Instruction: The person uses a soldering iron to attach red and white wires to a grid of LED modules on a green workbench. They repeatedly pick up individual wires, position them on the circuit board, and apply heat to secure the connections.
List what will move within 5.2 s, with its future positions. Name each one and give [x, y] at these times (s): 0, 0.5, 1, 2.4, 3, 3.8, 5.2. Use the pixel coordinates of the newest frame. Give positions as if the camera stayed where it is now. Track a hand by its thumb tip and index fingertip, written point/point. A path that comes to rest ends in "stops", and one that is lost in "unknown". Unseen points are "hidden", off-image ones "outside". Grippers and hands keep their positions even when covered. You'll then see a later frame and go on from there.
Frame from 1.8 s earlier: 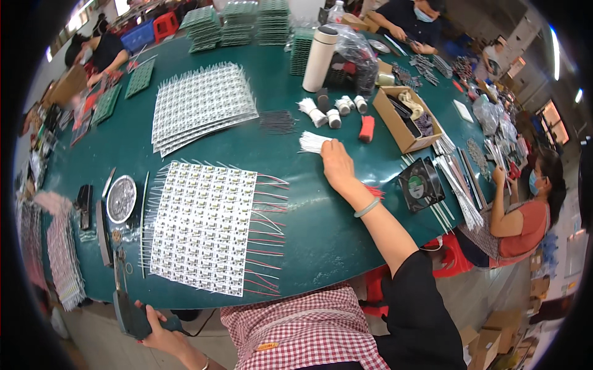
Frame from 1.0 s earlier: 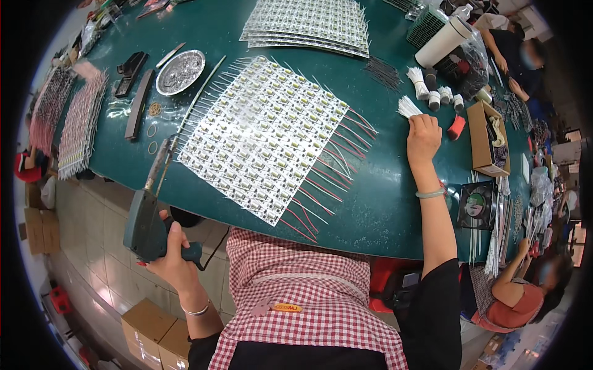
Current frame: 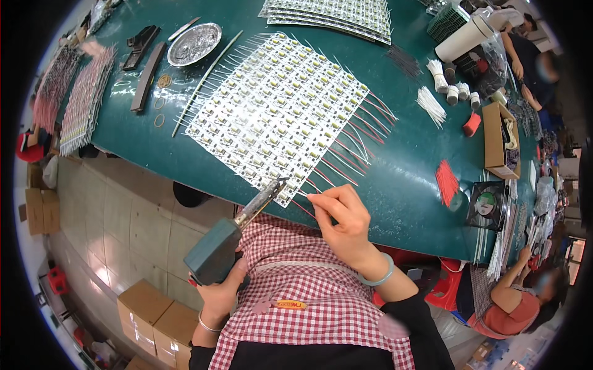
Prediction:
dark green soldering gun: [216, 248] [237, 255] [243, 253] [230, 266] [235, 264] [235, 263] [218, 251]
short white wire: [305, 194] [301, 194] [300, 192] [293, 205] [291, 204] hidden [309, 216]
left hand: [244, 261]/[231, 244] [253, 265]/[245, 256] [254, 263]/[249, 256] [247, 274]/[239, 265] [248, 273]/[241, 264] [248, 272]/[241, 265] [240, 260]/[230, 249]
right hand: [316, 206]/[314, 197] [314, 207]/[311, 198] [313, 206]/[310, 197] [307, 210]/[305, 205] [305, 211]/[301, 205] unknown

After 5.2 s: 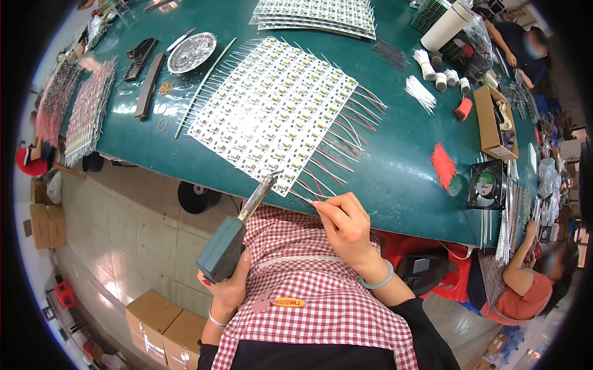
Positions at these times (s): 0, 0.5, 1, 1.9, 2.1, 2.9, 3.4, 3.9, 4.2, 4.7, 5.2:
dark green soldering gun: [223, 247] [213, 240] [227, 256] [246, 256] [223, 265] [116, 111] [148, 108] [169, 134] [174, 132] [177, 133] [179, 139]
short white wire: [309, 202] [408, 127] [411, 105] hidden hidden hidden hidden hidden hidden hidden hidden
left hand: [245, 254]/[236, 244] [235, 246]/[225, 240] [247, 263]/[239, 256] [254, 263]/[249, 257] [241, 266]/[230, 256] [133, 106]/[128, 108] [173, 120]/[165, 106] [191, 146]/[183, 135] [197, 145]/[186, 133] [201, 146]/[190, 133] [206, 151]/[193, 141]
right hand: [322, 211]/[320, 204] [408, 139]/[408, 133] [302, 189]/[303, 185] [300, 194]/[303, 193] [300, 194]/[303, 193] [284, 197]/[280, 156] [273, 191]/[269, 149] [392, 69]/[395, 61] [389, 66]/[390, 66] [397, 57]/[396, 53] [397, 66]/[396, 64]

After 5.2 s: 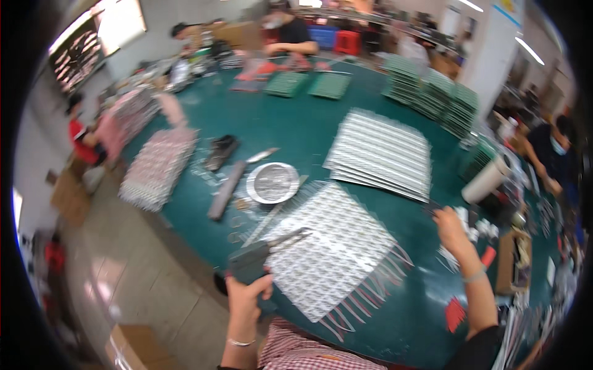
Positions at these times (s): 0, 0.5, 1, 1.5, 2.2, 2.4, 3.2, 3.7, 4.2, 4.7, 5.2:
dark green soldering gun: [250, 261] [247, 266] [246, 268] [252, 271] [256, 269] [261, 267] [296, 253] [314, 249] [325, 256] [349, 265] [353, 266]
short black wire: [433, 212] [433, 216] [437, 218] [434, 227] [434, 227] [432, 231] [416, 229] [411, 233] [394, 242] stops
left hand: [270, 279]/[261, 265] [267, 282]/[261, 266] [265, 284]/[259, 270] [270, 287]/[265, 269] [274, 287]/[269, 271] [279, 285]/[273, 268] [313, 280]/[304, 249] [331, 275]/[322, 246] [340, 277]/[332, 255] [357, 277]/[352, 269] [357, 277]/[354, 271]
right hand: [436, 220]/[435, 218] [429, 239]/[430, 237] [431, 247]/[432, 245] [424, 252]/[426, 242] [422, 247]/[427, 239] [420, 249]/[427, 241] [416, 253]/[417, 249] [418, 250]/[418, 244] [398, 255]/[396, 244] stops

